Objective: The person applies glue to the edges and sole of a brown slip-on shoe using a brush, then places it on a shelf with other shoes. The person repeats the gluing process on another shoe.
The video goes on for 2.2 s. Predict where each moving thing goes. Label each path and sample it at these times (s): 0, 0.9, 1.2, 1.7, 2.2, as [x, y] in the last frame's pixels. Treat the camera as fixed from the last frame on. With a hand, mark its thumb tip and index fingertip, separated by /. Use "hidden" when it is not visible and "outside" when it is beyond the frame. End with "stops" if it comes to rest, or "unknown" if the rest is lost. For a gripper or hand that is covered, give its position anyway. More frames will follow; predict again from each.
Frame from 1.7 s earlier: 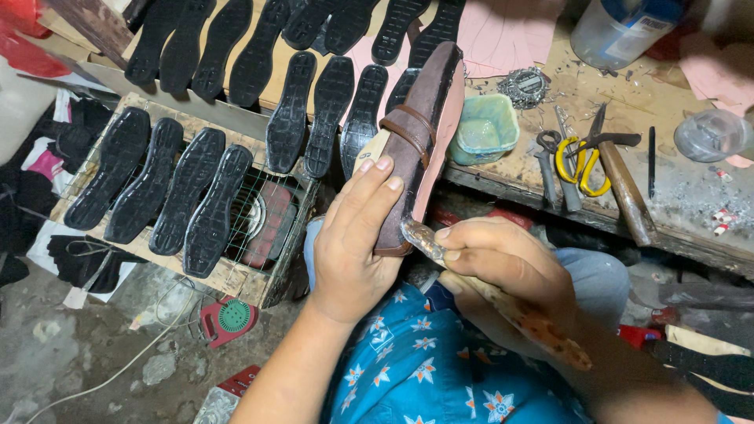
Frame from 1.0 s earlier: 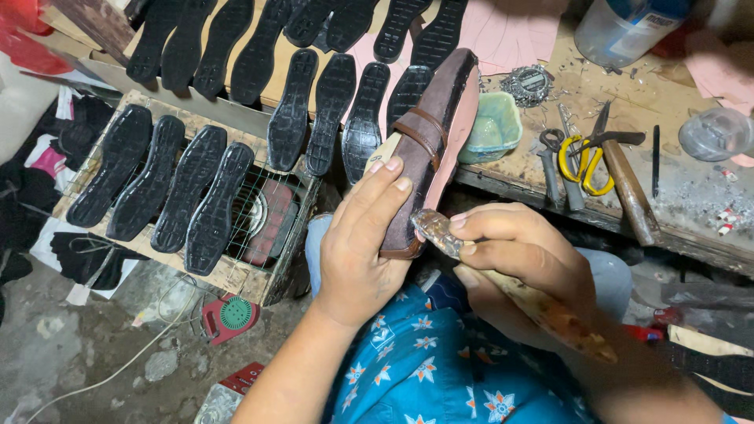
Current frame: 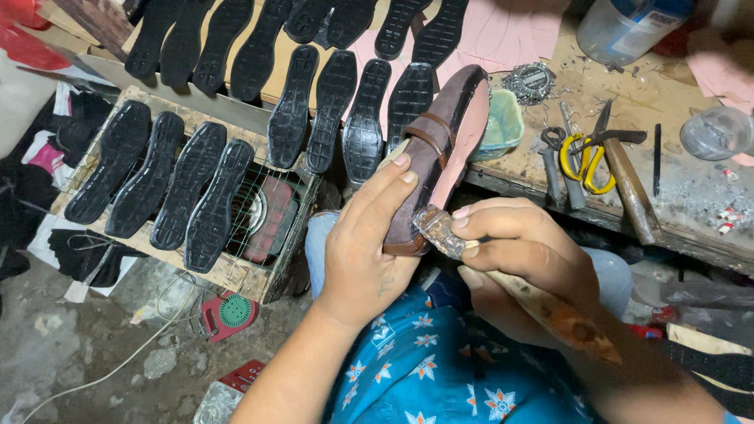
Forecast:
brown slip-on shoe on a last: [436, 155] [448, 187] [448, 193] [390, 191] [290, 183]
glue brush with orange-tipped handle: [514, 286] [515, 281] [517, 267] [620, 195] [573, 156]
left hand: [430, 224]/[411, 174] [430, 249]/[410, 175] [434, 256]/[409, 181] [377, 254]/[334, 196] [267, 239]/[248, 201]
right hand: [462, 274]/[471, 257] [465, 272]/[472, 258] [477, 258]/[480, 242] [579, 192]/[598, 183] [580, 149]/[562, 139]

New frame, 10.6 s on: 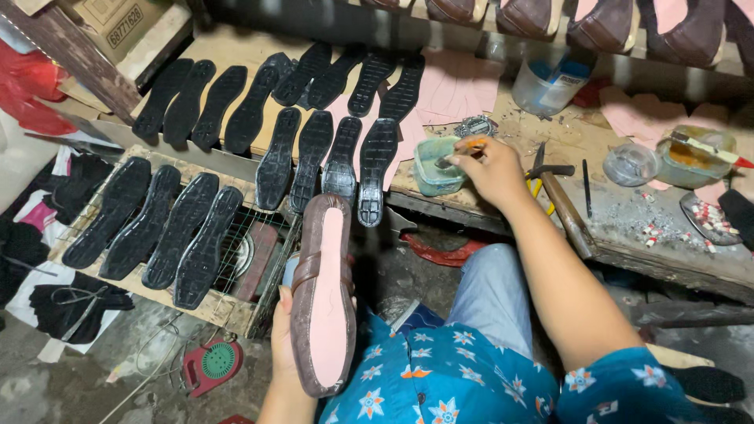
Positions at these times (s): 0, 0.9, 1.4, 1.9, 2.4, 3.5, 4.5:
brown slip-on shoe on a last: [323, 294] [343, 254] [378, 263] [379, 260] [377, 260] [371, 261] [372, 256]
glue brush with orange-tipped handle: [462, 151] [500, 151] [503, 181] [484, 232] [490, 229] [477, 254] [482, 249]
left hand: [277, 289]/[326, 272] [290, 247]/[362, 234] [335, 258]/[381, 241] [348, 262]/[371, 227] [352, 269]/[359, 223] [350, 268]/[357, 227] [351, 268]/[351, 223]
right hand: [455, 159]/[459, 148] [484, 157]/[488, 153] [499, 181]/[492, 175] [454, 230]/[465, 213] [463, 231]/[475, 213] [451, 263]/[454, 244] [457, 258]/[463, 240]

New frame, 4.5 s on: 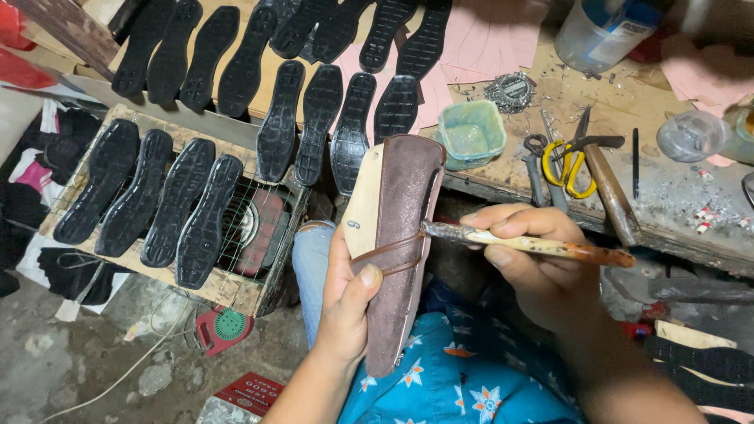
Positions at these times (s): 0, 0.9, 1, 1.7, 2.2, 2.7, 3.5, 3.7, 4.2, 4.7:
brown slip-on shoe on a last: [394, 247] [394, 247] [392, 247] [395, 227] [404, 182] [402, 185] [400, 187] [398, 188] [392, 189] [399, 192]
glue brush with orange-tipped handle: [527, 244] [515, 261] [516, 260] [493, 259] [537, 183] [533, 183] [518, 204] [514, 208] [507, 225] [530, 209]
left hand: [372, 266]/[368, 205] [369, 261]/[378, 210] [369, 262]/[378, 209] [365, 227]/[382, 194] [368, 172]/[398, 145] [366, 177]/[390, 137] [367, 181]/[392, 146] [367, 183]/[384, 149] [365, 183]/[380, 151] [373, 190]/[385, 154]
right hand: [494, 252]/[504, 232] [483, 264]/[495, 245] [482, 261]/[495, 243] [463, 257]/[471, 236] [468, 198]/[477, 172] [473, 181]/[483, 160] [460, 197]/[471, 178] [455, 201]/[466, 183] [457, 224]/[461, 206] [470, 209]/[479, 191]

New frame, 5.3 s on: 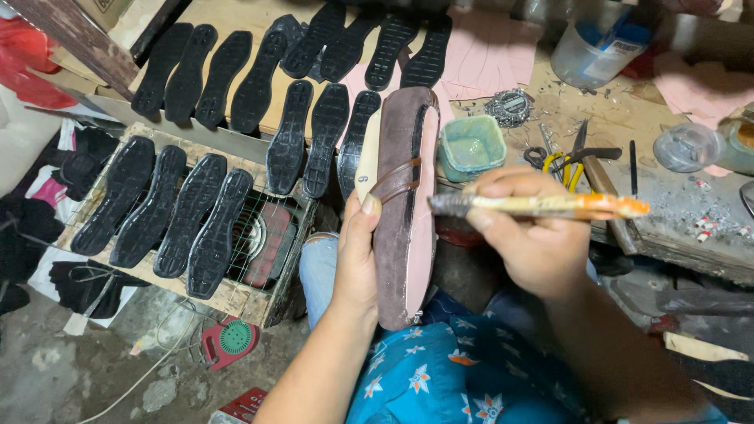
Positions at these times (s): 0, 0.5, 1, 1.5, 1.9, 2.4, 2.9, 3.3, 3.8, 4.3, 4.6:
brown slip-on shoe on a last: [402, 204] [397, 202] [394, 209] [393, 211] [391, 210] [388, 211] [383, 221] [385, 231] [384, 225] [391, 228] [406, 227]
glue brush with orange-tipped handle: [537, 206] [509, 236] [509, 218] [505, 234] [502, 243] [497, 262] [550, 198] [479, 126] [505, 113] [519, 168] [513, 202]
left hand: [372, 198]/[394, 168] [377, 204]/[379, 169] [369, 207]/[379, 176] [371, 211]/[376, 180] [371, 208]/[375, 180] [367, 205]/[375, 181] [356, 209]/[374, 197] [358, 222]/[371, 199] [352, 225]/[367, 195] [351, 228]/[387, 204] [374, 234]/[387, 191]
right hand: [476, 214]/[489, 193] [455, 227]/[477, 211] [457, 229]/[463, 211] [453, 228]/[463, 212] [452, 240]/[460, 224] [445, 263]/[452, 240] [498, 202]/[511, 186] [465, 143]/[474, 128] [487, 125]/[495, 115] [508, 163]/[501, 174] [500, 204]/[496, 192]

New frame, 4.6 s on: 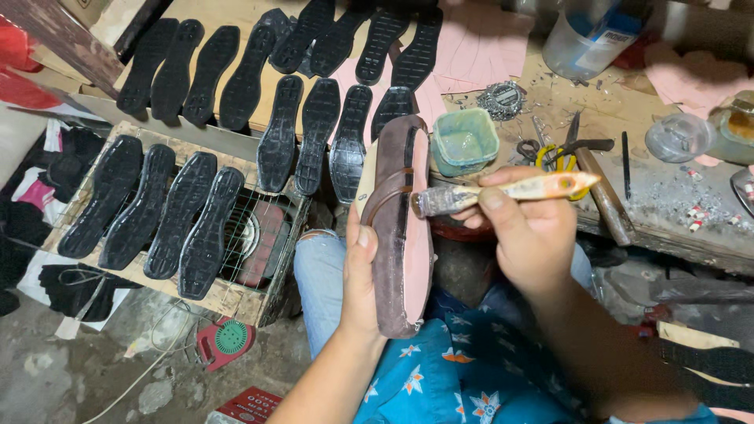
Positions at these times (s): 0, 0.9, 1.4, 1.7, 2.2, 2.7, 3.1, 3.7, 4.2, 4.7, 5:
glue brush with orange-tipped handle: [507, 193] [513, 232] [501, 278] [524, 232] [510, 251] [505, 263] [503, 270] [500, 293] [512, 268] [502, 278] [502, 293]
left hand: [365, 229]/[379, 185] [380, 233]/[376, 177] [373, 230]/[369, 184] [376, 238]/[359, 191] [378, 237]/[356, 192] [379, 230]/[358, 192] [378, 226]/[367, 188] [374, 219]/[370, 194] [376, 220]/[373, 193] [374, 213]/[370, 188] [372, 215]/[368, 191]
right hand: [493, 195]/[489, 184] [489, 237]/[493, 218] [475, 278]/[483, 257] [495, 237]/[503, 216] [480, 255]/[488, 235] [476, 270]/[482, 248] [474, 278]/[478, 258] [470, 301]/[474, 277] [480, 274]/[485, 253] [473, 284]/[476, 264] [471, 298]/[476, 276]

